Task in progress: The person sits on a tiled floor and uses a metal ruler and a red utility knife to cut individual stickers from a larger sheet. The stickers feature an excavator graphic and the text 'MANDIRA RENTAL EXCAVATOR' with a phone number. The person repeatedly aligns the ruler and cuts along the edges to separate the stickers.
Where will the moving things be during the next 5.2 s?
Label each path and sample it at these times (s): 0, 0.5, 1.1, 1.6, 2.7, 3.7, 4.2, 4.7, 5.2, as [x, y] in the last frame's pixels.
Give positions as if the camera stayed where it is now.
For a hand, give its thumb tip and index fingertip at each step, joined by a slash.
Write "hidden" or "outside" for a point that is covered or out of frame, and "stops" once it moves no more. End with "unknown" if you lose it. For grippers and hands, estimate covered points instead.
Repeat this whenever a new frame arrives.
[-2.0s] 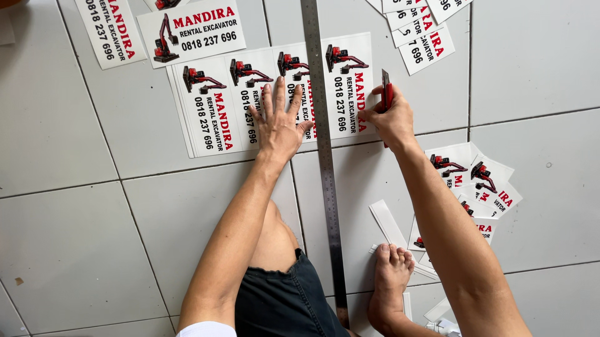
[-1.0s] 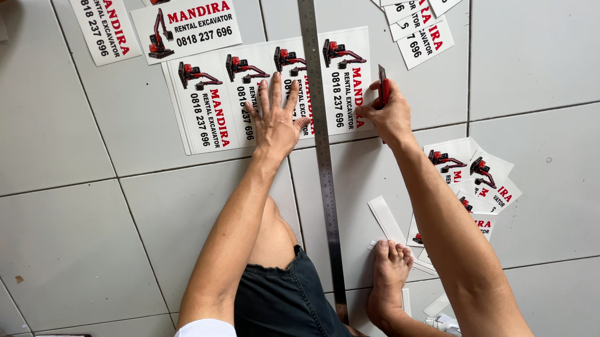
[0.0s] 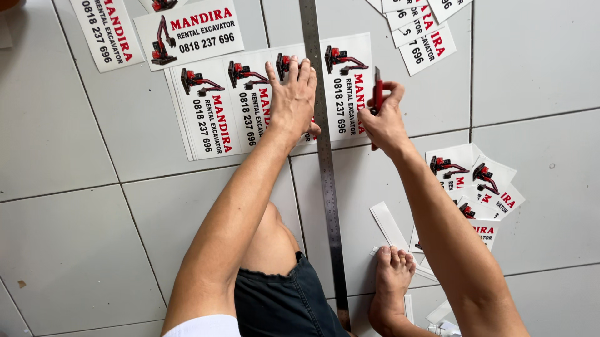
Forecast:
red utility knife: [377, 95] [325, 62] [327, 111] [338, 178] [367, 103] [379, 87] [374, 88] stops
printed sticker sheet: [270, 96] [270, 96] [270, 96] [270, 96] [270, 96] [282, 99] [293, 96] stops
excavator sticker: hidden hidden hidden [348, 87] [371, 111] [453, 249] stops
left hand: [320, 134]/[314, 66] [319, 132]/[313, 67] [319, 132]/[313, 68] [322, 137]/[314, 67] [321, 137]/[313, 68] [312, 120]/[296, 87] [331, 125]/[320, 86] [327, 123]/[315, 85] [326, 121]/[316, 84]
right hand: [367, 111]/[380, 90] [322, 75]/[324, 48] [323, 126]/[329, 100] [338, 193]/[341, 170] [365, 120]/[369, 96] [351, 112]/[377, 82] [348, 113]/[369, 80] stops

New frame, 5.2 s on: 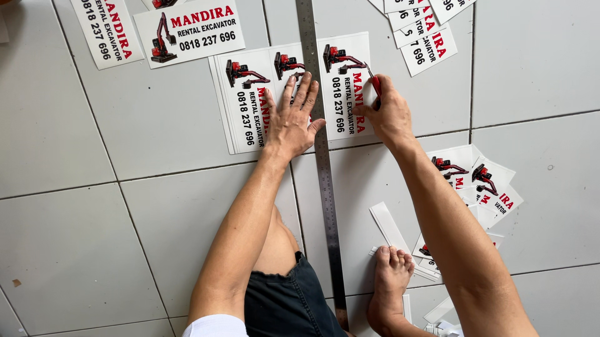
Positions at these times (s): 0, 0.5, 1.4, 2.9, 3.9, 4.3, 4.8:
red utility knife: [375, 85] [374, 85] [375, 86] [344, 171] [345, 169] [344, 169] [357, 136]
left hand: [328, 120]/[318, 83] [328, 121]/[318, 84] [328, 123]/[317, 85] [318, 134]/[317, 88] [317, 132]/[318, 85] [317, 132]/[316, 86] [321, 133]/[314, 68]
right hand: [351, 110]/[370, 81] [351, 108]/[369, 79] [351, 108]/[369, 80] [323, 179]/[335, 172] [322, 176]/[335, 171] [322, 176]/[335, 171] [348, 148]/[357, 129]

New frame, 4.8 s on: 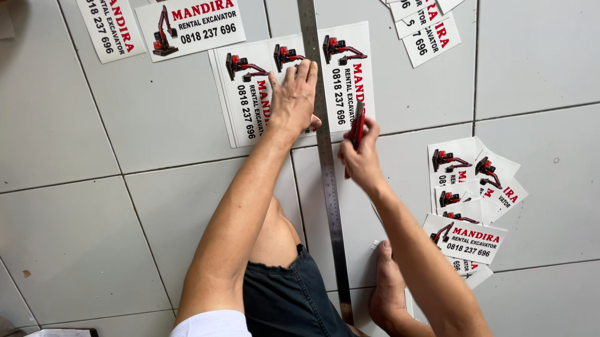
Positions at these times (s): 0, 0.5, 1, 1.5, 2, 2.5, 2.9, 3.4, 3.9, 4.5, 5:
red utility knife: [357, 129] [324, 53] [320, 69] [333, 169] [337, 82] [431, 104] [374, 100] [374, 83] stops
printed sticker sheet: [292, 84] [292, 84] [292, 84] [292, 84] [292, 84] [292, 84] [265, 89] [310, 81] stops
excavator sticker: hidden hidden hidden [347, 77] [346, 79] [416, 201] stops
left hand: [322, 126]/[314, 61] [319, 124]/[312, 56] [305, 109]/[312, 57] [323, 127]/[312, 56] [321, 127]/[311, 60] [320, 124]/[312, 61] [280, 122]/[262, 81] [319, 115]/[303, 73] [326, 122]/[308, 77] [324, 119]/[306, 74] [321, 112]/[308, 72]
right hand: [348, 141]/[357, 122] [321, 70]/[327, 37] [311, 109]/[326, 54] [331, 181]/[336, 155] [334, 98]/[338, 68] [419, 117]/[443, 89] [362, 112]/[366, 98] [348, 105]/[366, 84] [350, 103]/[367, 83] [349, 105]/[365, 85] [348, 103]/[368, 90]

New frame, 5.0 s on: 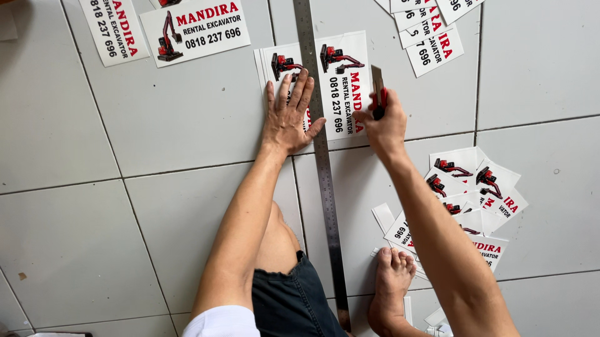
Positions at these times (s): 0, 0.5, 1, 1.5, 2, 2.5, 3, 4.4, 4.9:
red utility knife: [379, 95] [341, 173] [341, 176] [344, 176] [347, 175] [345, 175] [345, 174] [319, 63] [324, 115]
left hand: [325, 120]/[312, 79] [322, 119]/[312, 79] [322, 118]/[312, 78] [316, 114]/[313, 79] [319, 114]/[313, 78] [319, 113]/[313, 79] [319, 113]/[313, 78] [317, 132]/[315, 76] [302, 122]/[313, 77]
right hand: [352, 111]/[372, 99] [320, 180]/[336, 172] [319, 184]/[334, 176] [321, 183]/[335, 175] [323, 181]/[335, 177] [322, 181]/[336, 178] [322, 180]/[336, 178] [315, 76]/[323, 47] [320, 131]/[325, 104]

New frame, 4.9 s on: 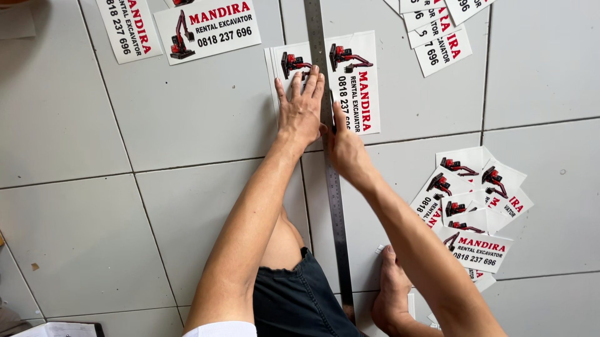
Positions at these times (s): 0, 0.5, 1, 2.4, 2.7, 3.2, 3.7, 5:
red utility knife: [333, 114] [342, 180] [375, 108] [411, 116] [391, 106] [362, 94] stops
printed sticker sheet: [322, 86] [322, 86] [322, 86] [305, 81] [314, 86] [311, 81] stops
excavator sticker: hidden [354, 85] [374, 97] hidden hidden hidden hidden hidden
left hand: [310, 121]/[323, 76] [325, 130]/[323, 74] [326, 133]/[322, 76] [282, 98]/[305, 57] [317, 116]/[306, 68] [308, 106]/[302, 73] [302, 107]/[299, 71] [302, 107]/[299, 73]
right hand: [329, 130]/[333, 103] [341, 196]/[347, 169] [369, 122]/[376, 92] [397, 127]/[405, 110] [377, 118]/[383, 102] [339, 113]/[350, 99] [333, 113]/[345, 101] [333, 111]/[345, 100]

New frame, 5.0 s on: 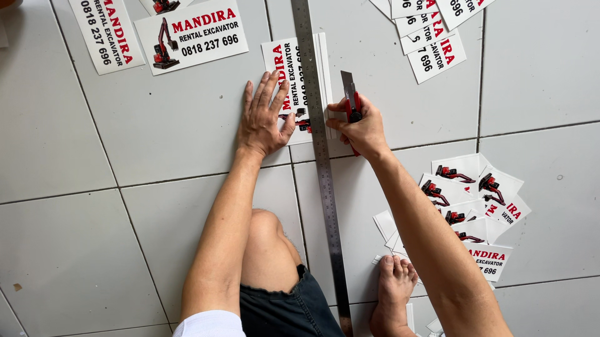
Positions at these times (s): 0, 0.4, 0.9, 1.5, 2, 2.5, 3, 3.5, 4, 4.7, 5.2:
red utility knife: [352, 103] [353, 104] [352, 103] [354, 103] [353, 103] [353, 103] [353, 104] [350, 104] [350, 105] [322, 59] [318, 64]
left hand: [293, 117]/[289, 82] [293, 117]/[288, 82] [293, 116]/[289, 81] [294, 116]/[289, 82] [293, 116]/[289, 82] [294, 116]/[289, 82] [294, 115]/[288, 81] [294, 115]/[288, 81] [321, 127]/[309, 69] [315, 143]/[311, 73] [316, 144]/[311, 74]
right hand: [325, 122]/[337, 109] [326, 122]/[338, 109] [325, 122]/[337, 109] [328, 122]/[338, 108] [327, 123]/[337, 109] [327, 123]/[337, 109] [328, 120]/[338, 111] [321, 123]/[335, 109] [322, 123]/[336, 110] [320, 76]/[334, 42] [315, 76]/[318, 70]

